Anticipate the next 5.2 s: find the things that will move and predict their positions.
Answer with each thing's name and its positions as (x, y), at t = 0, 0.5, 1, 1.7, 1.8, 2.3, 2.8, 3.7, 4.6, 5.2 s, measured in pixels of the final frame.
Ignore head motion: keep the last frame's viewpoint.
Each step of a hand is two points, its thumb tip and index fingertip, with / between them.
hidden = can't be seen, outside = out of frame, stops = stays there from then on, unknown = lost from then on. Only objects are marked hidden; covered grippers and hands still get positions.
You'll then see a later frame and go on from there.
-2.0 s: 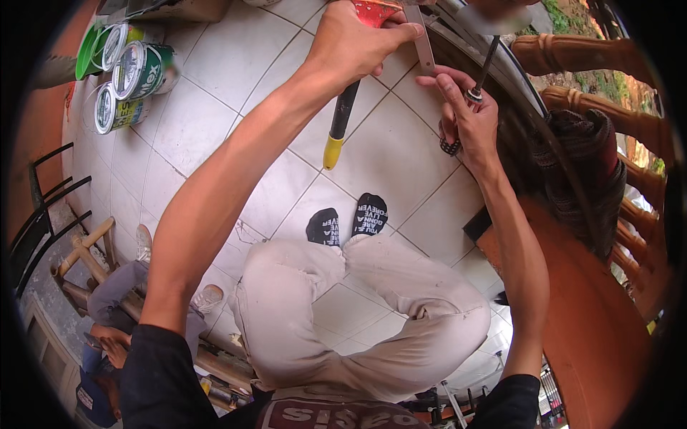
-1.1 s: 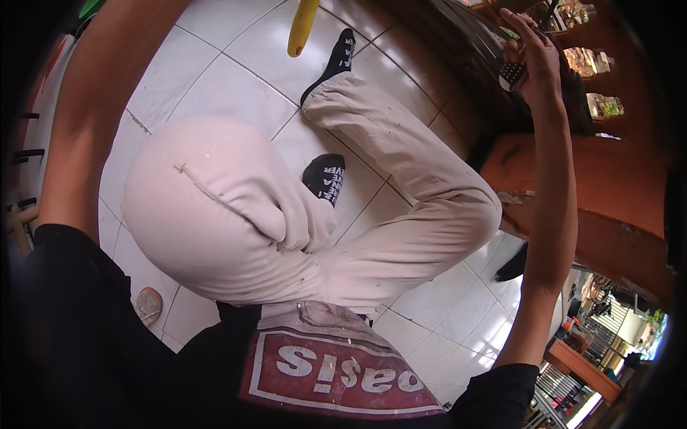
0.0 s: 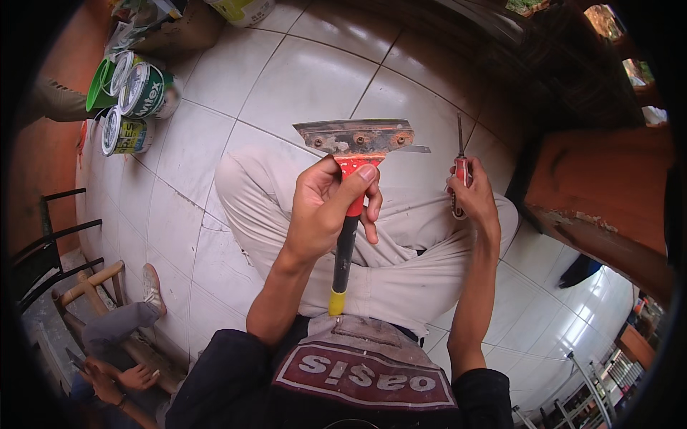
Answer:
scraper with red neck and black-yellow handle: (355, 182) (321, 209) (316, 223) (371, 114) (386, 85) (380, 84) (374, 83) (382, 84) stops
screwdriver with stars-and-stripes handle: (460, 166) (422, 253) (419, 261) (460, 201) (474, 184) (420, 140) (415, 136) (420, 140) (427, 139) (431, 140)
thin metal scraper blade: (352, 124) (310, 158) (304, 176) (404, 80) (425, 55) hidden hidden hidden hidden hidden
left hand: (365, 167)/(374, 179) (343, 191)/(353, 204) (342, 208)/(351, 215) (403, 118)/(422, 92) (415, 93)/(430, 80) (394, 89)/(399, 87) (390, 88)/(389, 90) (395, 90)/(397, 88) (400, 89)/(402, 86) (400, 88)/(401, 83)
right hand: (445, 173)/(455, 163) (415, 283)/(436, 242) (416, 293)/(431, 253) (450, 238)/(455, 212) (461, 212)/(480, 185) (422, 154)/(407, 161) (410, 151)/(406, 153) (415, 157)/(425, 155) (422, 157)/(433, 159) (428, 161)/(442, 152)

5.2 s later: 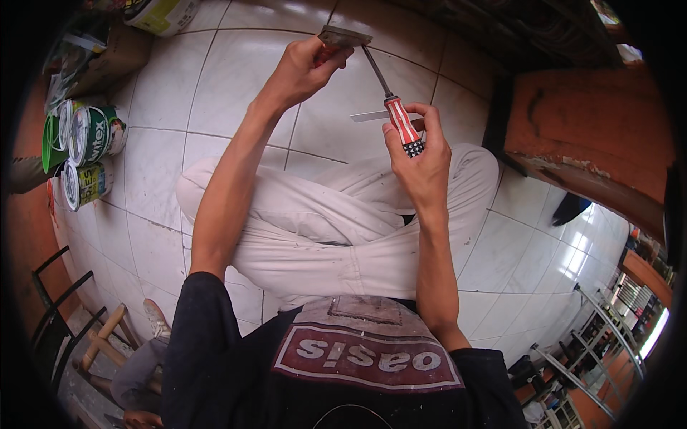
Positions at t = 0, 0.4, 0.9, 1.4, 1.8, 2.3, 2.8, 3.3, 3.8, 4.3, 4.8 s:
scraper with red neck and black-yellow handle: (327, 51) (334, 41) (334, 39) stops
screwdriver with stars-and-stripes handle: (392, 102) (389, 98) (384, 98) (383, 93) (381, 95) (383, 95) (384, 94) (385, 91) (384, 94) (376, 93) (374, 95)
left hand: (346, 53)/(347, 47) (339, 31)/(344, 27) (342, 39)/(349, 32) (341, 47)/(341, 36) (340, 49)/(341, 35) (339, 48)/(341, 34) (339, 47)/(341, 35) (338, 43)/(339, 37) (339, 43)/(343, 38) (336, 42)/(342, 43) (336, 44)/(342, 44)
right hand: (393, 126)/(407, 112) (387, 123)/(402, 106) (383, 120)/(383, 116) (386, 115)/(394, 109) (389, 113)/(378, 126) (389, 117)/(390, 125) (388, 119)/(404, 111) (383, 124)/(401, 119) (386, 123)/(405, 111) (375, 123)/(393, 103) (376, 122)/(381, 109)

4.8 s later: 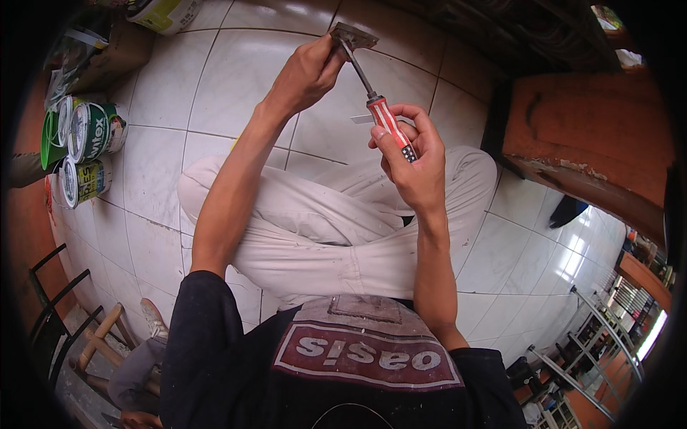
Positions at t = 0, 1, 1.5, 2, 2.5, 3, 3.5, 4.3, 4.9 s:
scraper with red neck and black-yellow handle: (338, 42) (343, 50) (343, 48) (345, 49) (344, 51) (342, 47) (342, 48) (296, 25) (324, 77)
screwdriver with stars-and-stripes handle: (376, 102) (378, 104) (379, 104) (379, 106) (381, 104) (375, 102) (374, 101) (359, 122) (338, 141)
left hand: (338, 51)/(344, 50) (339, 58)/(345, 43) (340, 55)/(349, 38) (342, 56)/(351, 39) (341, 56)/(350, 39) (337, 56)/(346, 39) (338, 56)/(347, 39) (304, 27)/(306, 27) (343, 73)/(335, 87)
right hand: (377, 129)/(383, 116) (382, 128)/(383, 133) (386, 127)/(387, 132) (372, 135)/(385, 128) (386, 126)/(396, 126) (375, 129)/(385, 133) (374, 130)/(386, 129) (367, 139)/(372, 126) (365, 107)/(362, 101)

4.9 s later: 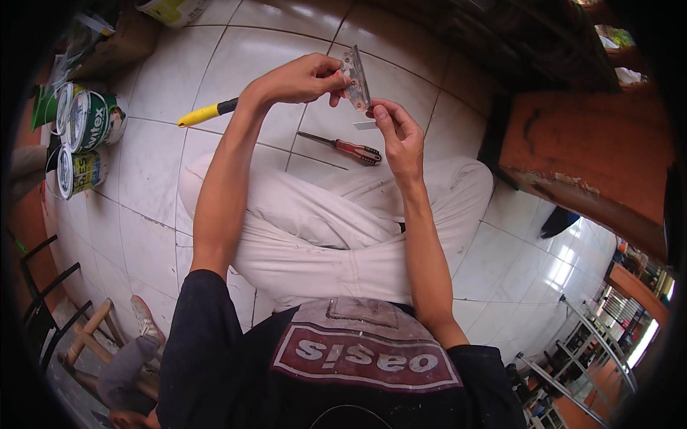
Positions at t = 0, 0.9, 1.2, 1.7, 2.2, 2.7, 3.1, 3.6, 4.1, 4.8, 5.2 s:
scraper with red neck and black-yellow handle: (333, 82) (322, 77) (320, 72) (324, 73) (316, 72) (322, 71) (333, 59) (318, 100) (317, 127) (340, 105) (352, 100)
thin metal scraper blade: (367, 125) (367, 125) (367, 125) (370, 121) (387, 118) (372, 116) (397, 94) outside (494, 60) (381, 105) (375, 96)
thin metal scraper blade: (362, 75) (383, 98) (380, 98) (380, 98) (380, 98) (380, 98) (380, 98) (380, 98) (380, 98) hidden hidden
left hand: (352, 80)/(342, 93) (334, 73)/(327, 85) (335, 67)/(323, 80) (335, 67)/(325, 81) (330, 67)/(322, 81) (332, 66)/(325, 79) (346, 54)/(342, 69) (319, 115)/(347, 95) (325, 148)/(353, 122) (355, 127)/(371, 113) (356, 118)/(372, 111)
right hand: (371, 114)/(368, 108) (398, 107)/(399, 107) (397, 125)/(407, 119) (390, 129)/(397, 126) (386, 130)/(390, 129) (388, 131)/(393, 130) (413, 117)/(418, 116) (501, 138)/(503, 117) (503, 163)/(503, 149) (454, 164)/(460, 154) (454, 159)/(459, 147)

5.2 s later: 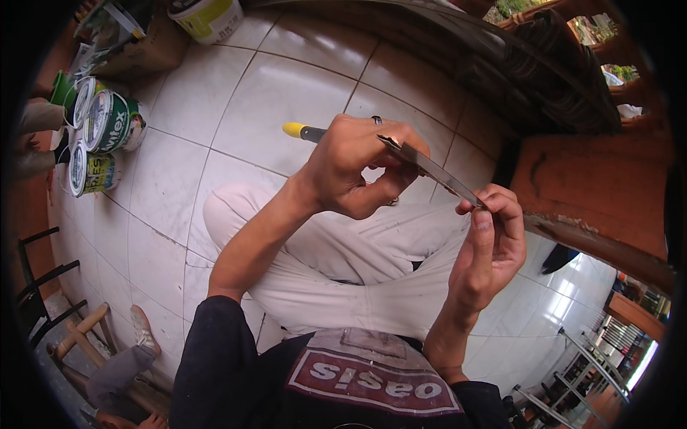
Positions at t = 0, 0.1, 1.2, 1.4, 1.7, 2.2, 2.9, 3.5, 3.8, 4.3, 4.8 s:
scraper with red neck and black-yellow handle: (392, 153) (396, 156) (401, 148) (400, 147) (403, 148) (401, 151) (400, 145) (406, 155) (405, 154) (395, 129) (397, 132)
thin metal scraper blade: (443, 177) (447, 171) (441, 156) (441, 153) (457, 142) (448, 143) (445, 131) (444, 138) (439, 138) (434, 115) (428, 109)
left hand: (394, 171)/(409, 165) (393, 170)/(407, 165) (398, 162)/(411, 155) (403, 160)/(417, 151) (417, 159)/(424, 150) (416, 159)/(422, 151) (420, 152)/(422, 157) (429, 165)/(428, 168) (429, 162)/(428, 165) (420, 130)/(421, 140) (422, 137)/(425, 141)
right hand: (476, 212)/(481, 202) (479, 212)/(483, 201) (468, 202)/(477, 192) (464, 195)/(469, 185) (481, 190)/(485, 181) (475, 188)/(480, 179) (467, 180)/(472, 166) (457, 159)/(461, 157) (454, 158)/(457, 154) (469, 154)/(465, 135) (447, 129)/(449, 125)

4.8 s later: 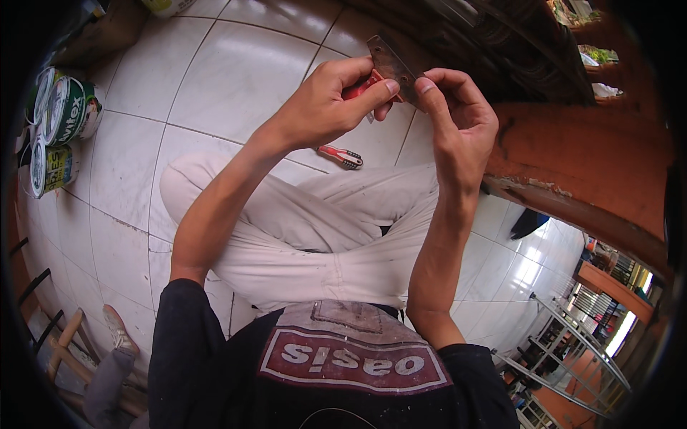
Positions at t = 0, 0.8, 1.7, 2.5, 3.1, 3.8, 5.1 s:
scraper with red neck and black-yellow handle: (365, 86) (358, 74) (359, 79) (315, 45) (315, 53) (319, 57) (315, 62)
screwdriver with stars-and-stripes handle: (323, 150) (323, 150) (323, 150) (331, 141) (426, 133) (426, 129) (417, 128)
thin metal scraper blade: (400, 59) (398, 52) (387, 47) outside (323, 8) (330, 15) (341, 48)
left hand: (393, 90)/(394, 95) (388, 72)/(392, 84) (387, 79)/(385, 93) (347, 29)/(349, 42) (350, 42)/(352, 58) (356, 48)/(360, 58) (357, 49)/(364, 32)
right hand: (420, 81)/(422, 78) (472, 85)/(439, 61) (413, 67)/(414, 66) (341, 153)/(345, 140) (420, 169)/(439, 141) (419, 168)/(440, 138) (418, 171)/(425, 155)

